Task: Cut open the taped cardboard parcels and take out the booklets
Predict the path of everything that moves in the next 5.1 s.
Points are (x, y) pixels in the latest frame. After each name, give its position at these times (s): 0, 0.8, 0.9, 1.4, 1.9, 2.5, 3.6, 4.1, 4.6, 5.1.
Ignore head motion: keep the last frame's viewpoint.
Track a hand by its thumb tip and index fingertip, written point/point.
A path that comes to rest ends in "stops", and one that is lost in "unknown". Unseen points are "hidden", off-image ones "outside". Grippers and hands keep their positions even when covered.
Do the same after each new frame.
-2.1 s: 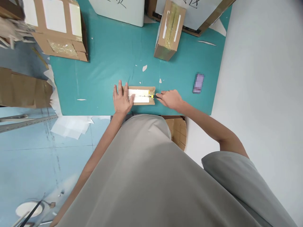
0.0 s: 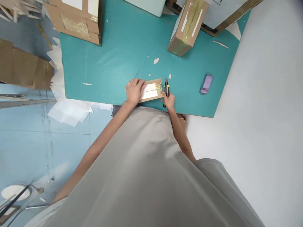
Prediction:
small taped cardboard box: (149, 91) (146, 90) (147, 90) (146, 91) (145, 92) (145, 89) (154, 85) stops
left hand: (146, 84)/(146, 82) (155, 95)/(152, 81) (155, 96)/(152, 81) (155, 96)/(152, 81) (148, 96)/(145, 81) (134, 89)/(131, 77) (160, 88)/(156, 75) stops
right hand: (162, 91)/(163, 93) (166, 97)/(168, 89) (166, 97)/(168, 89) (164, 99)/(166, 91) unknown

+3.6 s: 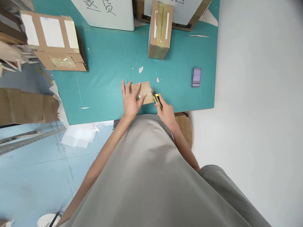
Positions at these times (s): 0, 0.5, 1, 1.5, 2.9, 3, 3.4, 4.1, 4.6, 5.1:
small taped cardboard box: (141, 94) (140, 94) (140, 94) (140, 94) (131, 99) (124, 100) (132, 100) (142, 101) stops
black and yellow utility knife: (158, 100) (157, 99) (156, 100) (155, 101) (156, 95) (156, 95) (153, 96) (139, 101) (137, 101) (155, 98)
left hand: (147, 96)/(141, 84) (147, 96)/(140, 84) (148, 96)/(140, 84) (147, 96)/(140, 85) (123, 102)/(116, 91) (111, 105)/(105, 94) (120, 106)/(113, 95) (133, 108)/(129, 96) stops
right hand: (157, 103)/(159, 94) (157, 103)/(159, 94) (157, 104)/(158, 93) (157, 110)/(158, 95) (157, 95)/(155, 96) unknown

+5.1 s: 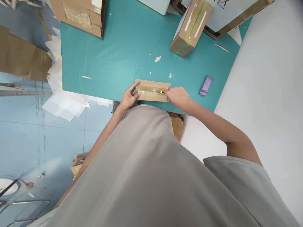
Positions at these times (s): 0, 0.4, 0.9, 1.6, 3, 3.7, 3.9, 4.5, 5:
small taped cardboard box: (153, 91) (152, 93) (153, 95) (149, 96) (151, 87) (151, 88) (151, 88) (151, 87) (146, 89)
black and yellow utility knife: (165, 92) (174, 96) (176, 101) (187, 101) (171, 100) (170, 100) (171, 99) (169, 101) (170, 92)
left hand: (142, 94)/(140, 83) (141, 94)/(139, 83) (142, 94)/(141, 85) (136, 92)/(135, 84) (165, 99)/(167, 85) (165, 99)/(168, 86) (166, 99)/(168, 85) (165, 97)/(167, 84) (150, 95)/(147, 78)
right hand: (171, 94)/(167, 93) (177, 97)/(174, 94) (178, 103)/(174, 100) (181, 104)/(179, 101) (170, 101)/(173, 94) (169, 101)/(172, 94) (169, 101)/(173, 94) (169, 105)/(171, 98) (168, 88)/(167, 91)

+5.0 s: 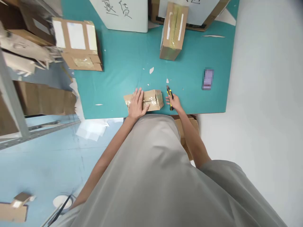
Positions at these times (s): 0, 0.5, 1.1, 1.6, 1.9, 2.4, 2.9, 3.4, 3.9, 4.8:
small taped cardboard box: (145, 101) (143, 100) (145, 107) (138, 95) (138, 95) (138, 97) (154, 95) (160, 93) stops
black and yellow utility knife: (170, 96) (160, 92) (163, 103) (154, 100) (160, 93) (159, 94) (172, 89) (157, 104) (152, 104) (186, 86)
left hand: (150, 105)/(144, 91) (134, 100)/(129, 92) (137, 104)/(132, 95) (145, 102)/(126, 90) (136, 101)/(125, 93) (135, 102)/(128, 94) unknown
right hand: (167, 93)/(167, 96) (157, 95)/(156, 93) (160, 105)/(159, 101) (152, 98)/(148, 92) (153, 95)/(156, 93) (153, 96)/(156, 95) (169, 92)/(170, 89) (156, 107)/(156, 99) (152, 106)/(150, 100) (183, 90)/(186, 85)

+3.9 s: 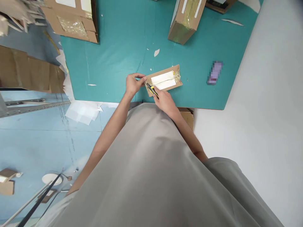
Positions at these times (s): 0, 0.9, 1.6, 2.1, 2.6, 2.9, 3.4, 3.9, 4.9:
small taped cardboard box: (163, 81) (163, 81) (154, 80) (154, 76) (154, 82) (153, 86) stops
black and yellow utility knife: (154, 91) (192, 77) (186, 86) stops
left hand: (146, 78)/(145, 78) (145, 82)/(141, 79) (146, 87)/(146, 80) (152, 85)/(150, 74) (151, 94)/(150, 90) (149, 104)/(149, 101) (147, 88)/(147, 87) (146, 92)/(150, 93) unknown
right hand: (155, 94)/(153, 87) (189, 81)/(193, 75) (168, 87)/(167, 79) (164, 75)/(161, 68) (164, 67)/(164, 66) (163, 67)/(162, 66) (163, 67)/(161, 68) (163, 68)/(161, 69) (160, 86)/(157, 85)

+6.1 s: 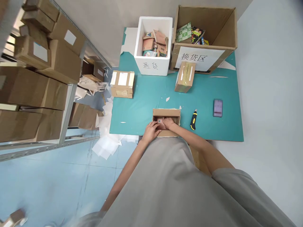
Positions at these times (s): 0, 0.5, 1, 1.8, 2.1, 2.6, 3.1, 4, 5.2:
pink illustrated booklet: (162, 123) (165, 121) (168, 127) (158, 145) (163, 136) (186, 125) (196, 109) (163, 111) (145, 110)
left hand: (160, 130)/(160, 125) (160, 128)/(156, 118) (162, 132)/(167, 130) (153, 153)/(155, 145) (162, 155)/(163, 145) (178, 128)/(178, 126) (195, 123)/(194, 118) (156, 116)/(159, 115) (144, 127)/(148, 124)
right hand: (164, 127)/(163, 121) (168, 125)/(170, 123) (165, 138)/(177, 115) (165, 155)/(172, 143) (158, 150)/(163, 140) (194, 127)/(187, 122) (195, 121)/(193, 114) (174, 114)/(176, 107) (145, 119)/(145, 116)

